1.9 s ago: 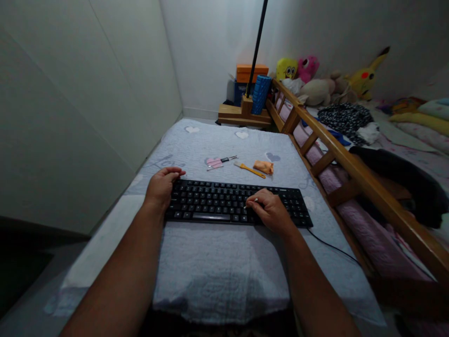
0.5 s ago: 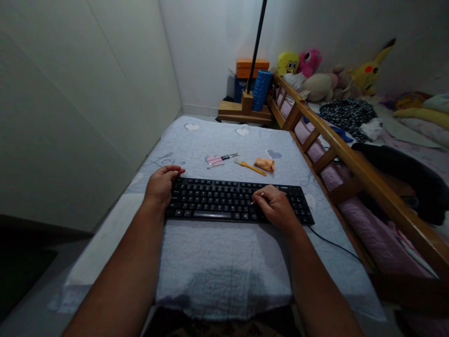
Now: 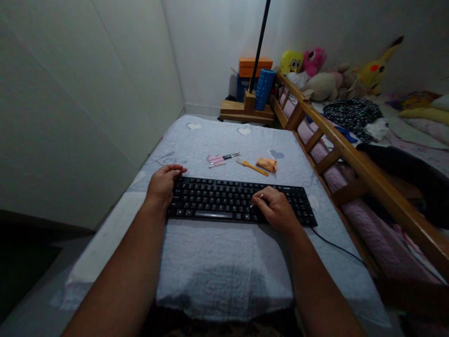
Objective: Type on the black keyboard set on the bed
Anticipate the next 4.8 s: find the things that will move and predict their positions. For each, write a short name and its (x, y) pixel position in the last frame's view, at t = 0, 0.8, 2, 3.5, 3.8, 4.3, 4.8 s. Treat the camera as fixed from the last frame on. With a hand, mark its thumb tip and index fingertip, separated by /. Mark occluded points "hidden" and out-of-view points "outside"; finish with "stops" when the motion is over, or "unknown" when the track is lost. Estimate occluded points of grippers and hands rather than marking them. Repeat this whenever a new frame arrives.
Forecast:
small white cotton swab: (257, 200) (253, 198) (252, 195) (251, 196) (250, 196) (246, 197) (245, 200)
right hand: (255, 198)/(253, 205) (253, 197)/(249, 200) (250, 194)/(247, 198) (249, 195)/(245, 198) (250, 194)/(247, 198) (246, 196)/(242, 198) (245, 198)/(242, 202)

